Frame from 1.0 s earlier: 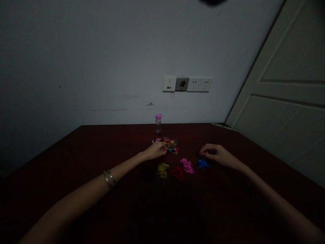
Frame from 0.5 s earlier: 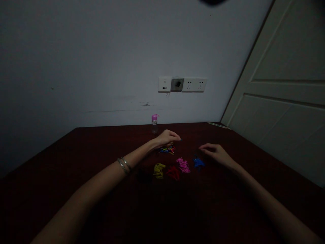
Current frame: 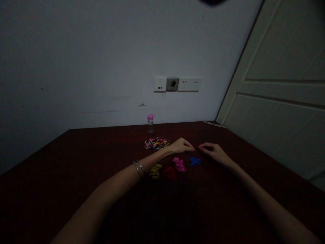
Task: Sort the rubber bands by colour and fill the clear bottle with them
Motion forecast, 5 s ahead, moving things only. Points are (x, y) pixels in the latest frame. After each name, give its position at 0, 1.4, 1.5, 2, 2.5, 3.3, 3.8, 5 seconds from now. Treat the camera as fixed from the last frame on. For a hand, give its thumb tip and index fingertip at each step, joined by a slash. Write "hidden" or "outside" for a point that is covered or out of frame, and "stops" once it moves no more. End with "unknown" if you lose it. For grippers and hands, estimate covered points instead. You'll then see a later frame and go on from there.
black rubber band: hidden hidden hidden (150, 154) (138, 164) hidden hidden hidden
left hand: (194, 150)/(195, 151) (154, 154)/(153, 152) (155, 158)/(153, 154) (147, 154)/(150, 156) (137, 163)/(140, 164) (151, 148)/(152, 149) (147, 147)/(146, 149) (146, 152)/(148, 152)
right hand: (201, 149)/(198, 149) (164, 150)/(161, 148) (163, 151)/(160, 149) (161, 148)/(157, 148) (159, 146)/(158, 147) (164, 141)/(164, 141) (162, 141)/(162, 141) (172, 149)/(170, 148)

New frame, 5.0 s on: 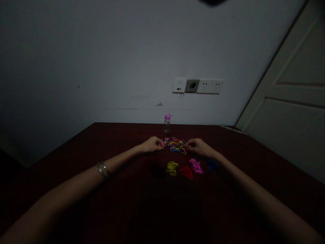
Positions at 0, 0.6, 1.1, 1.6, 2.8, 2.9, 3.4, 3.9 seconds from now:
yellow rubber band: hidden hidden (184, 150) (171, 163) hidden hidden hidden hidden
pink rubber band: hidden hidden hidden hidden hidden hidden (166, 145) (186, 152)
blue rubber band: hidden hidden hidden hidden hidden hidden (181, 143) (202, 151)
left hand: (162, 149)/(163, 150) (170, 149)/(171, 149) (171, 150)/(172, 150) (172, 151)/(172, 151) (169, 147)/(169, 149) (168, 148)/(168, 149) (165, 147)/(166, 148) (186, 150)/(187, 151)
right hand: (188, 149)/(185, 149) (188, 153)/(186, 155) (185, 151)/(185, 154) (175, 164)/(173, 164) (180, 150)/(179, 150) (179, 149)/(179, 150) (182, 144)/(182, 146) (204, 152)/(203, 153)

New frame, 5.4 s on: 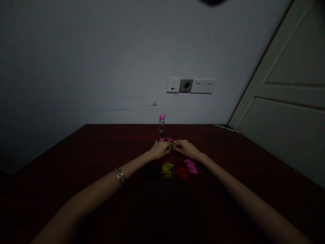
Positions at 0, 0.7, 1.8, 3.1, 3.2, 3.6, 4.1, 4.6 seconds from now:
red rubber band: hidden hidden hidden hidden hidden hidden (163, 146) (181, 166)
left hand: (169, 150)/(169, 151) (171, 144)/(172, 145) (169, 147)/(170, 147) (164, 150)/(164, 149) (165, 151)/(165, 150) (165, 149)/(165, 150) (163, 146)/(163, 147) (179, 165)/(181, 166)
right hand: (176, 149)/(174, 149) (180, 145)/(179, 147) (189, 153)/(185, 152) (171, 164)/(167, 165) (172, 162)/(167, 162) (183, 149)/(179, 150) (186, 149)/(181, 149) (189, 150)/(184, 149)

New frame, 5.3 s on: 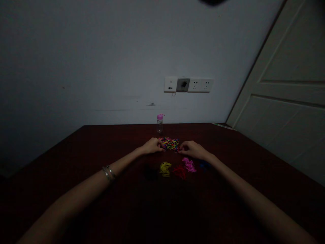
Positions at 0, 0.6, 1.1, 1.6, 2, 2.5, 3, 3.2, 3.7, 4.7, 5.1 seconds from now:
red rubber band: hidden hidden (180, 147) (182, 166) hidden hidden hidden hidden hidden hidden hidden
pink rubber band: hidden hidden hidden (163, 149) (170, 149) (188, 160) hidden hidden hidden hidden hidden
black rubber band: hidden hidden hidden hidden hidden hidden hidden (180, 149) (148, 165) hidden hidden
left hand: (164, 151)/(164, 149) (162, 148)/(163, 148) (162, 150)/(163, 149) (164, 151)/(163, 151) (171, 151)/(170, 151) (187, 160)/(187, 159) (158, 132)/(158, 133) (153, 138)/(153, 139) (157, 147)/(158, 143) (155, 141)/(156, 142) (155, 141)/(157, 141)
right hand: (180, 152)/(181, 151) (181, 150)/(180, 150) (183, 147)/(181, 148) (185, 167)/(184, 168) (193, 152)/(191, 153) (194, 152)/(191, 151) (184, 152)/(179, 150) (185, 150)/(180, 149) (156, 165)/(149, 166) (176, 136)/(173, 136) (176, 137)/(173, 138)

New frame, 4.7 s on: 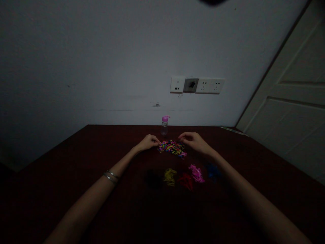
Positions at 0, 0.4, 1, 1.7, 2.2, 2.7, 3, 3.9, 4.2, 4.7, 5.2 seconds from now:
pink rubber band: (159, 144) (160, 143) (194, 167) hidden hidden hidden hidden hidden hidden hidden hidden
pink rubber band: hidden hidden hidden hidden hidden (161, 144) (162, 143) (188, 156) (193, 164) hidden hidden
left hand: (159, 144)/(160, 144) (160, 144)/(161, 144) (193, 168)/(195, 169) (153, 137)/(152, 139) (153, 140)/(152, 142) (153, 139)/(152, 142) (154, 140)/(154, 142) (161, 151)/(163, 151) (159, 148)/(160, 148) stops
right hand: (182, 140)/(179, 140) (182, 142)/(179, 142) (188, 138)/(184, 138) (167, 152)/(163, 151) (162, 149)/(160, 149) (161, 144)/(161, 145) (163, 143)/(162, 144) (187, 152)/(187, 155) (195, 164)/(193, 164) (189, 154)/(186, 154) (190, 152)/(189, 153)

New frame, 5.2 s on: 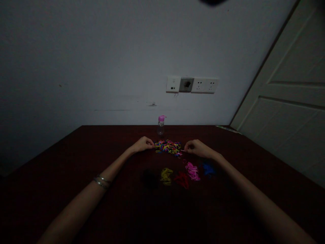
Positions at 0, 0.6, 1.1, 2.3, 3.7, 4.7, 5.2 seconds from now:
pink rubber band: (183, 150) (187, 160) hidden hidden hidden hidden hidden
blue rubber band: hidden (160, 152) (160, 151) (207, 165) hidden hidden hidden
yellow rubber band: hidden hidden hidden hidden hidden (162, 142) (161, 153)
left hand: (153, 147)/(155, 148) (158, 153)/(159, 153) (156, 151)/(157, 153) (204, 164)/(206, 164) (163, 148)/(164, 147) (162, 141)/(162, 143) (160, 152)/(161, 152)
right hand: (187, 151)/(185, 152) (191, 160)/(188, 159) (193, 152)/(190, 153) (201, 144)/(198, 145) (178, 150)/(176, 152) (175, 152)/(172, 154) (173, 161)/(168, 161)

